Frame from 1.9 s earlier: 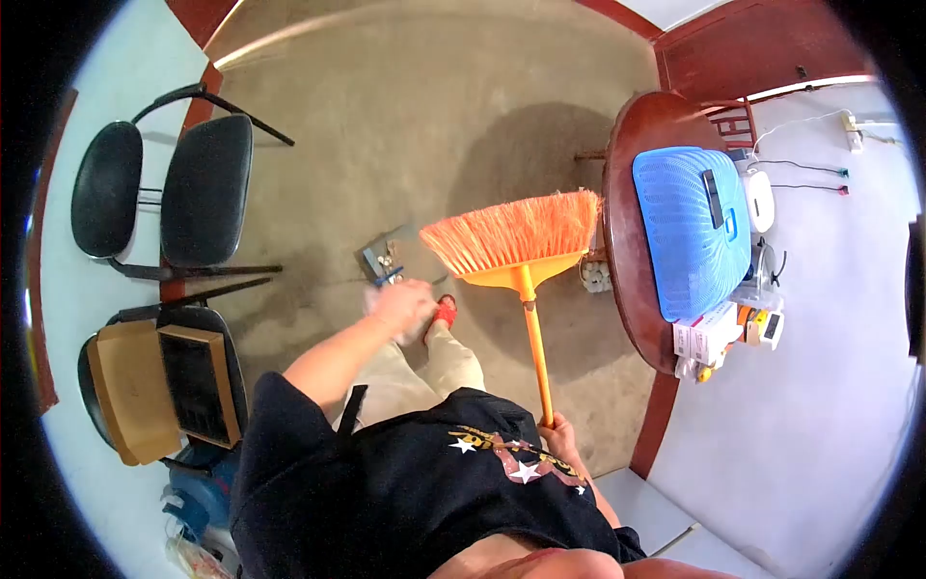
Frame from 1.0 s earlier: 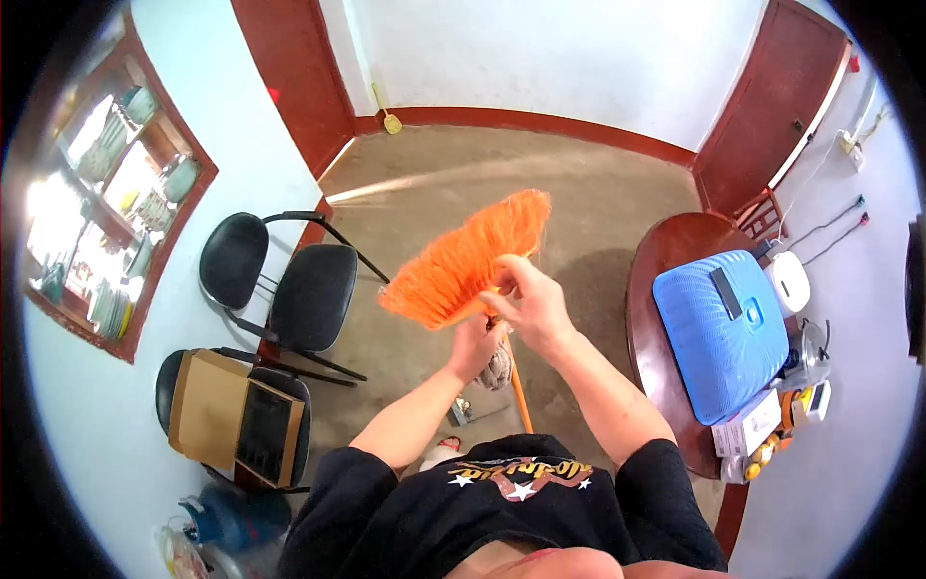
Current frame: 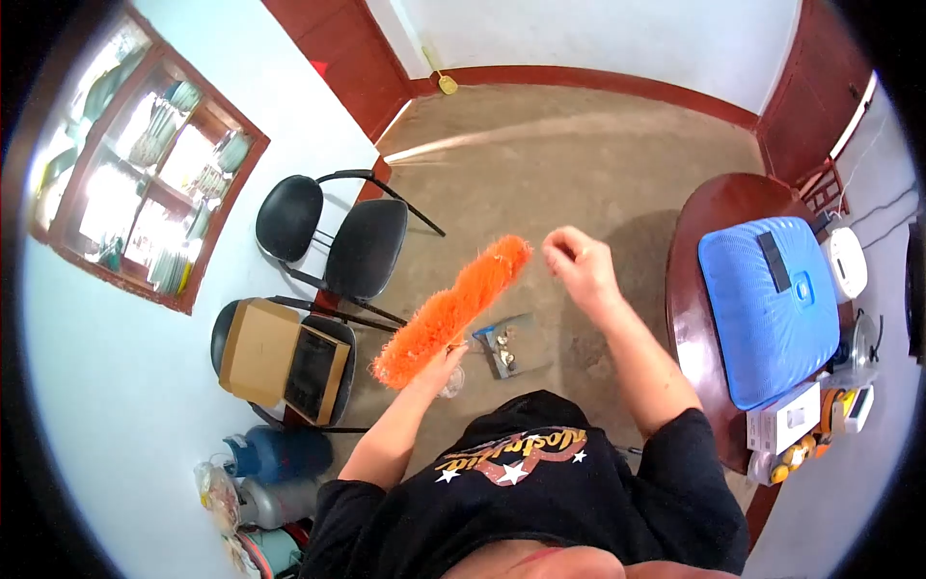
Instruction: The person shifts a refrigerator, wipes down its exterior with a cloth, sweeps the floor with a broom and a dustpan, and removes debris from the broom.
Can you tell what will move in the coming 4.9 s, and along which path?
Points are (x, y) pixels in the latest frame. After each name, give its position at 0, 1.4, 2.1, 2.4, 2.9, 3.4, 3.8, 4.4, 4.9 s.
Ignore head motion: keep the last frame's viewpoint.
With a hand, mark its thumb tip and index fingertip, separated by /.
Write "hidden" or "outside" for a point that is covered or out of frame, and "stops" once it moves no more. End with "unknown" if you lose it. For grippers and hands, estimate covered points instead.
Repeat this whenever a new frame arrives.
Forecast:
crumpled pale cloth: (451, 382) (435, 383) stops
right hand: (544, 253)/(545, 253) (530, 249)/(530, 248) (528, 248)/(529, 244) (497, 271)/(497, 265) (500, 268)/(501, 262) (482, 281)/(484, 274) (478, 268)/(479, 264) (433, 304)/(427, 299) (426, 308)/(423, 300)

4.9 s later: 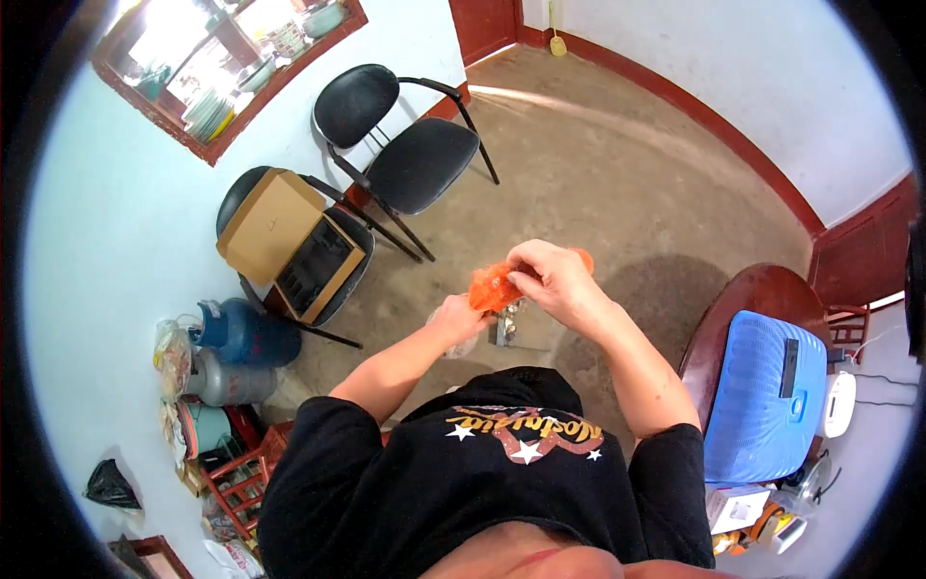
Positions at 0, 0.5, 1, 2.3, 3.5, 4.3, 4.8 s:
orange broom: (493, 292) (495, 300) (505, 298) (490, 305) (493, 303) (489, 306) (488, 312)
crumpled pale cloth: (459, 343) (453, 347) (444, 337) (410, 319) stops
left hand: (494, 318)/(493, 302) (490, 327)/(489, 313) (487, 329)/(487, 313) (465, 317)/(459, 312) (465, 312)/(462, 310) (463, 314)/(459, 311) (459, 319)/(455, 316)
right hand: (518, 274)/(518, 265) (524, 291)/(521, 284) (561, 259)/(559, 257) (585, 291)/(587, 289) (555, 332)/(554, 325) (560, 332)/(558, 326) (573, 290)/(574, 289)

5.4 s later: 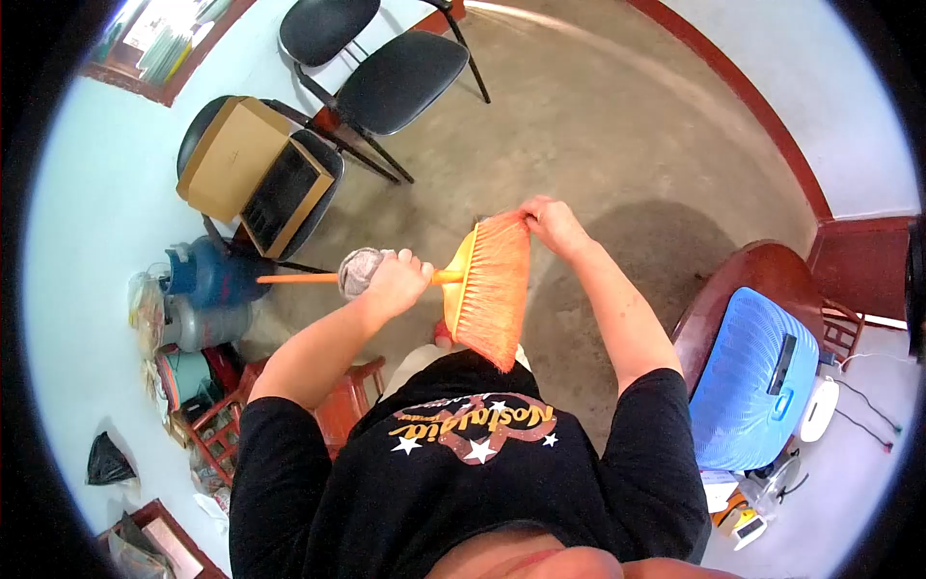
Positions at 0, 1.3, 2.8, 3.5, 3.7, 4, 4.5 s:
orange broom: (454, 276) (438, 281) (424, 283) (489, 133) (502, 108) (528, 122) (594, 208)
crumpled pale cloth: (359, 272) (362, 294) (355, 305) (459, 205) (475, 179) (512, 177) (470, 258)
left hand: (418, 282)/(415, 277) (410, 291)/(409, 287) (401, 293)/(397, 293) (493, 167)/(482, 159) (511, 135)/(498, 137) (537, 136)/(526, 140) (500, 252)/(503, 237)
right hand: (533, 218)/(522, 211) (542, 255)/(544, 256) (526, 256)/(527, 263) (409, 322)/(406, 321) (491, 271)/(496, 260) (534, 291)/(533, 288) (588, 285)/(590, 284)

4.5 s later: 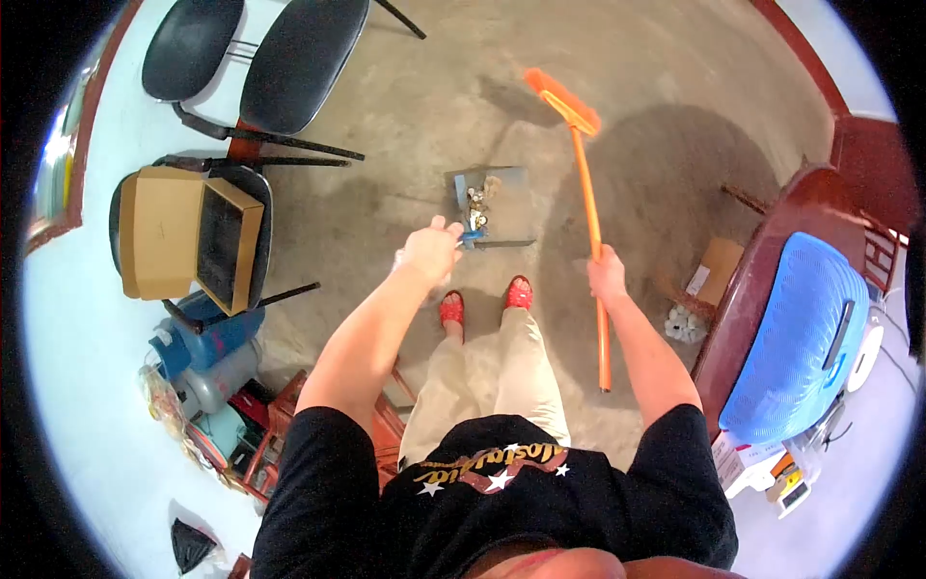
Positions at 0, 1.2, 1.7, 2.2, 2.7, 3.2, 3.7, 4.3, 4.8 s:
orange broom: (579, 148) (433, 257) (459, 288) (513, 296) (397, 292) (740, 203) (798, 96) (834, 70) (836, 47)
crumpled pale cloth: (418, 278) (328, 372) (319, 376) (302, 356) (304, 332) (296, 237) (412, 28) outside hidden
gray dustpan with long blue-tipped handle: (488, 207) (395, 275) (393, 275) (392, 266) (385, 268) (424, 169) (476, 54) outside outside
left hand: (456, 256)/(457, 232) (326, 340)/(327, 330) (323, 343)/(323, 333) (317, 324)/(310, 322) (321, 301)/(313, 297) (311, 187)/(302, 185) outside outside unknown
right hand: (591, 259)/(594, 254) (489, 361)/(495, 337) (436, 339)/(444, 335) (488, 359)/(494, 352) (467, 361)/(462, 354) (715, 228)/(713, 236) (804, 123)/(802, 129) (836, 74)/(832, 76) (837, 47)/(834, 47)

